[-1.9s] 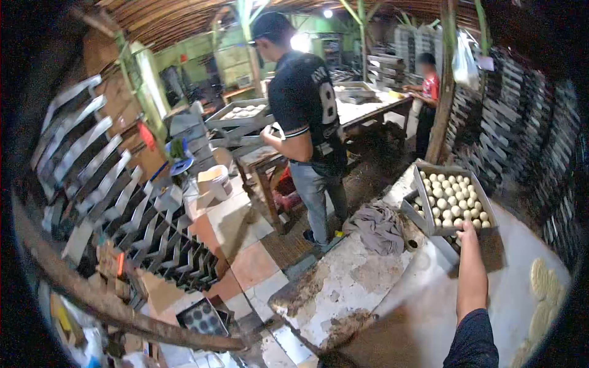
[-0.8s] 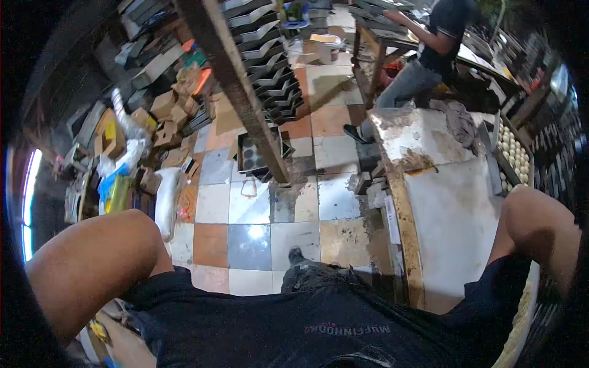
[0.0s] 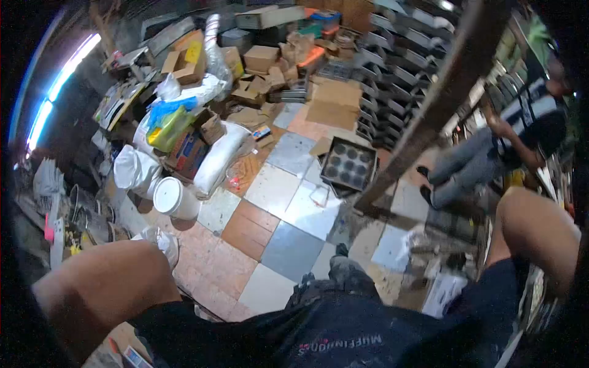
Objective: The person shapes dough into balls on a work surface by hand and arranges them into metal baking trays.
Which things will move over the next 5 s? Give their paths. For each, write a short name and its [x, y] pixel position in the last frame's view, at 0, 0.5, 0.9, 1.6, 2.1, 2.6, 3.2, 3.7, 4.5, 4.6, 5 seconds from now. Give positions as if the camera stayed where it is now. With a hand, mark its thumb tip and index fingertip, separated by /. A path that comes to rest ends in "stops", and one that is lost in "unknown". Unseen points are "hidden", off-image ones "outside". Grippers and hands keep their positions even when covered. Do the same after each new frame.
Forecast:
metal baking tray with dark circles: [349, 164] [349, 164] [349, 164] [338, 155] [288, 205] [333, 259] [449, 328] [476, 306] [487, 321] stops
left hand: [322, 337]/[344, 293] [241, 123]/[234, 120] [281, 228]/[273, 231] [261, 230]/[255, 235] [232, 227]/[239, 239] [292, 258]/[293, 262] [419, 337]/[416, 340] [459, 323]/[455, 323] outside outside outside
right hand: outside [332, 128]/[331, 128] [341, 184]/[340, 187] [339, 167]/[338, 169] [313, 224]/[315, 227] [340, 296]/[340, 300] outside outside outside stops

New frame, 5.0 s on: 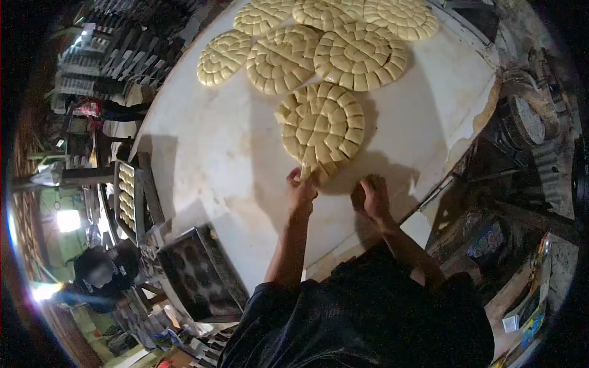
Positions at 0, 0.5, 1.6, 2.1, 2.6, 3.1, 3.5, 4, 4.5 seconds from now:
small dough ball: [306, 173] [286, 255] [265, 275] [245, 267] [253, 291] [239, 306] stops
small dough ball: [318, 176] [294, 249] [328, 212] [302, 195] [308, 216] [231, 297] stops
small dough ball: hidden hidden hidden hidden hidden hidden hidden [320, 168] [307, 225]
small dough ball: hidden hidden hidden hidden hidden hidden hidden [338, 160] [326, 209]
left hand: [315, 168]/[301, 168] [288, 254]/[285, 243] [272, 262]/[265, 258] [250, 254]/[246, 252] [252, 293]/[242, 287] [242, 304]/[218, 301] [251, 264]/[237, 257] [313, 159]/[323, 153] [298, 228]/[306, 214]
right hand: [360, 187]/[360, 180] [295, 249]/[293, 243] [315, 222]/[310, 216] [287, 203]/[285, 199] [292, 223]/[294, 218] [231, 305]/[224, 302] [340, 196]/[338, 189] [340, 155]/[338, 153] [320, 220]/[324, 210]

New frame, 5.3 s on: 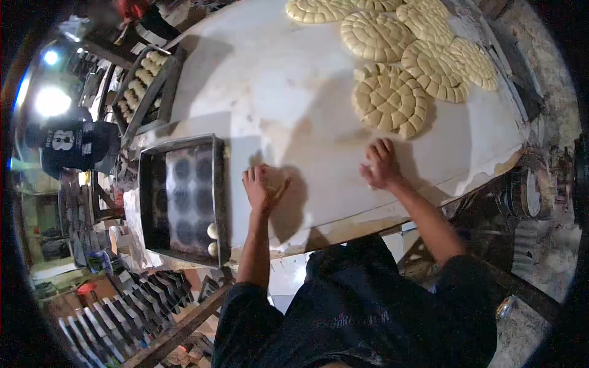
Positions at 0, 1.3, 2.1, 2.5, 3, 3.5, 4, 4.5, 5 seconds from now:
small dough ball: [267, 182] [273, 219] [209, 209] stops
small dough ball: [375, 166] [361, 167] [209, 188] stops
small dough ball: hidden hidden hidden hidden [351, 120] [312, 193] [284, 212] [303, 208] [286, 201]
small dough ball: hidden hidden hidden hidden [355, 127] [332, 184] [397, 190] [383, 185] [376, 163]
left hand: [284, 177]/[270, 167] [277, 213]/[272, 200] [225, 203]/[212, 199] [360, 118]/[348, 117] [363, 112]/[341, 111] [316, 192]/[316, 185] [300, 205]/[291, 193] [318, 195]/[314, 188] [301, 187]/[297, 181]
right hand: [360, 166]/[369, 156] [346, 167]/[347, 163] [273, 194]/[271, 188] [406, 154]/[409, 152] [409, 147]/[413, 149] [325, 204]/[333, 199] [393, 188]/[396, 179] [376, 183]/[370, 172] [365, 162]/[359, 150]

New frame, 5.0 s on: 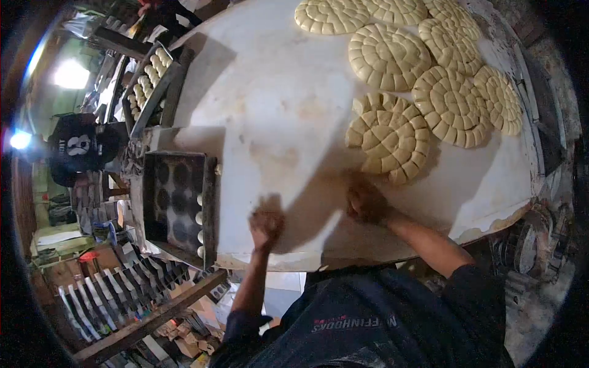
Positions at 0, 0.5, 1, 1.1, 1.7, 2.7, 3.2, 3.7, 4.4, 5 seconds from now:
small dough ball: [267, 224] [270, 232] [207, 179] [201, 183] stops
small dough ball: [363, 200] [355, 207] [200, 169] stops
small dough ball: hidden hidden hidden hidden hidden [305, 218] [268, 239] [301, 235] [257, 203] [186, 246]
small dough ball: hidden hidden hidden hidden hidden [324, 205] [366, 224] [351, 238] [348, 186] [288, 212]
left hand: [283, 213]/[279, 207] [270, 231]/[265, 219] [206, 183]/[188, 170] [202, 187]/[181, 174] [362, 115]/[357, 98] [299, 213]/[304, 204] [274, 233]/[269, 221] [307, 225]/[305, 216] [270, 195]/[264, 190] [193, 244]/[181, 236]
right hand: [346, 202]/[344, 189] [337, 209]/[337, 203] [186, 184]/[181, 174] [192, 180]/[188, 171] [382, 215]/[386, 211] [312, 221]/[324, 214] [361, 231]/[367, 217] [346, 239]/[346, 228] [332, 184]/[333, 178] [270, 220]/[269, 213]

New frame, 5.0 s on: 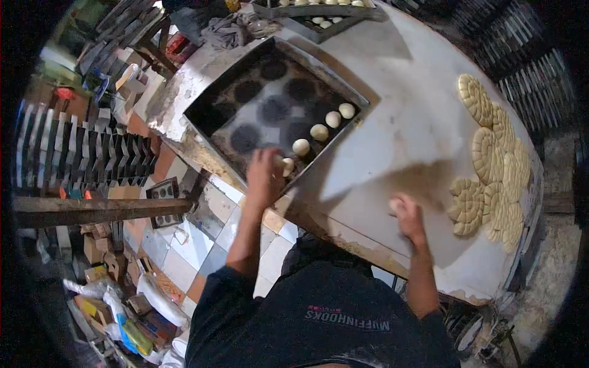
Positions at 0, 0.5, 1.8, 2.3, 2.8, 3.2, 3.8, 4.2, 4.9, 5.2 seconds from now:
small dough ball: [275, 164] [254, 165] stops
small dough ball: [396, 205] [272, 153] stops
small dough ball: hidden hidden [397, 202] [370, 213] [378, 215] [397, 197] [392, 212] [294, 132] [285, 133] [285, 133]
small dough ball: hidden hidden [397, 197] [423, 241] [401, 242] [411, 221] [410, 235] [380, 186] [303, 119] [303, 119]
left hand: [285, 168]/[281, 148] [260, 161]/[249, 138] [410, 203]/[407, 197] [373, 215]/[373, 209] [387, 214]/[389, 203] [408, 200]/[407, 194] [399, 213]/[404, 203] [300, 139]/[297, 122] [404, 213]/[409, 195] [457, 237]/[454, 227]
right hand: [395, 202]/[394, 196] [324, 186]/[325, 176] [431, 236]/[433, 237] [431, 244]/[433, 242] [414, 238]/[420, 234] [421, 222]/[425, 217] [418, 228]/[418, 223] [382, 179]/[380, 173] [418, 219]/[420, 214] [462, 237]/[460, 236]

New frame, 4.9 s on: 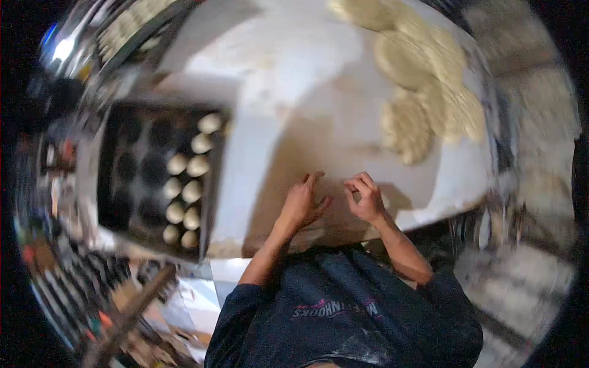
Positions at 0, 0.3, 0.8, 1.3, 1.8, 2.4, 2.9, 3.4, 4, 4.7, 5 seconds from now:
small dough ball: hidden [409, 159] [401, 166] [338, 204] [323, 171] [334, 173] [328, 169] [176, 139] [183, 141] stops
small dough ball: hidden [414, 155] [414, 157] [369, 205] [389, 177] [361, 190] [361, 179] [278, 146] [190, 120] stops
cut dough lump: hidden hidden hidden hidden hidden hidden hidden hidden hidden [401, 147] [360, 190]
left hand: [328, 192]/[322, 170] [412, 169]/[403, 157] [402, 158]/[398, 167] [345, 200]/[336, 196] [343, 172]/[333, 161] [344, 167]/[340, 163] [336, 164]/[333, 156] [182, 141]/[169, 130] [332, 185]/[330, 168] [407, 145]/[396, 141] [372, 189]/[360, 174]
right hand: [351, 184]/[351, 178] [419, 161]/[417, 160] [425, 151]/[415, 150] [376, 202]/[381, 196] [385, 179]/[392, 175] [364, 189]/[363, 178] [361, 170]/[361, 167] [267, 150]/[266, 135] [362, 156]/[364, 154] [421, 183]/[424, 184] [406, 187]/[407, 188]

